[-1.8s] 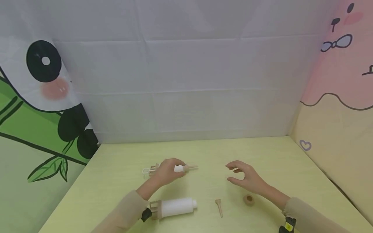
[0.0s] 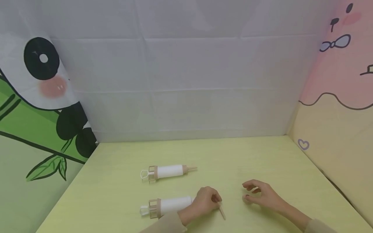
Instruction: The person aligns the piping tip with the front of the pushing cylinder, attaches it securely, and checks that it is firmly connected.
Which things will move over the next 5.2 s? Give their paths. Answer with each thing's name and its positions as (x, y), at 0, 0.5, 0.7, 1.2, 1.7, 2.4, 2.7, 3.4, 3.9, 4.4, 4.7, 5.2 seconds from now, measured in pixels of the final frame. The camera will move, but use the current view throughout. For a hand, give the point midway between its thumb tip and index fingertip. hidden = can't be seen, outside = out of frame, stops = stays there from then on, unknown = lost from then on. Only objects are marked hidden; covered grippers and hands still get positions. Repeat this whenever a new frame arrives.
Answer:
slender beige piping tip: (221, 210) (222, 206) (221, 198) (218, 188) (208, 173) (208, 165) (215, 165) (218, 163) (220, 165) (221, 165) (222, 165) (223, 168)
beige screw-on coupler ring: (248, 199) (248, 197) (248, 197) (244, 192) (226, 171) (214, 165) (210, 163) (211, 161) (212, 163) (213, 162) (214, 163) (215, 165)
left hand: (215, 203) (214, 196) (213, 192) (208, 183) (198, 169) (200, 161) (201, 162) (204, 162) (205, 163) (201, 165) (194, 168) (180, 183)
right hand: (237, 190) (238, 195) (239, 197) (236, 192) (220, 172) (208, 166) (207, 164) (205, 162) (207, 163) (207, 164) (209, 163) (210, 165)

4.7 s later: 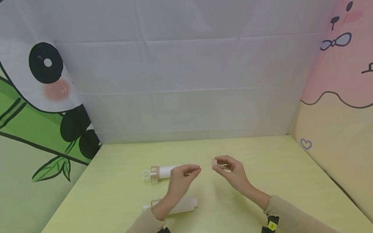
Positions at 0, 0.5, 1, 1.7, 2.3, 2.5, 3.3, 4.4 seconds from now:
slender beige piping tip: (222, 165) (224, 168) (224, 171) (225, 173) (221, 173) (220, 172) (217, 169) (217, 169)
beige screw-on coupler ring: (214, 163) (216, 165) (216, 169) (216, 172) (214, 172) (212, 172) (207, 168) (207, 169)
white piping cylinder with plunger: (177, 206) (177, 206) (177, 206) (173, 204) (177, 190) (179, 179) (182, 170) (183, 171)
left hand: (195, 169) (181, 183) (166, 197) (167, 204) (171, 190) (173, 181) (175, 171) (174, 171)
right hand: (209, 163) (211, 165) (211, 169) (211, 172) (208, 171) (207, 170) (202, 169) (203, 170)

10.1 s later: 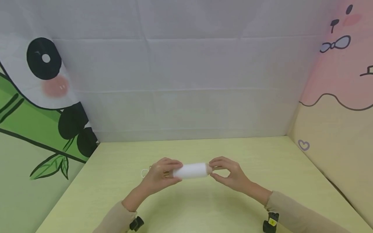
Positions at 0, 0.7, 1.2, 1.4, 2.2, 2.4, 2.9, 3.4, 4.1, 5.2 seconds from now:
left hand: (176, 173) (176, 174) (177, 174) (177, 175) (176, 175) (176, 176) (176, 175) (177, 176) (174, 176) (176, 181)

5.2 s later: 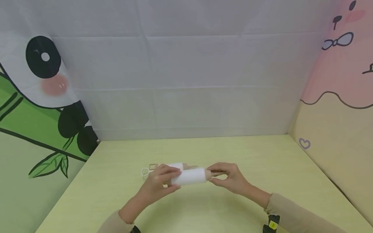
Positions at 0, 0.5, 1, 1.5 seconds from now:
slender beige piping tip: (217, 173) (210, 184) (195, 190) (197, 197)
beige screw-on coupler ring: (208, 175) (201, 185) (187, 191) (189, 197)
white piping cylinder with plunger: (185, 177) (178, 186) (166, 194) (167, 198)
left hand: (176, 180) (169, 187) (156, 194) (158, 198)
right hand: (203, 175) (205, 180) (212, 176) (213, 176)

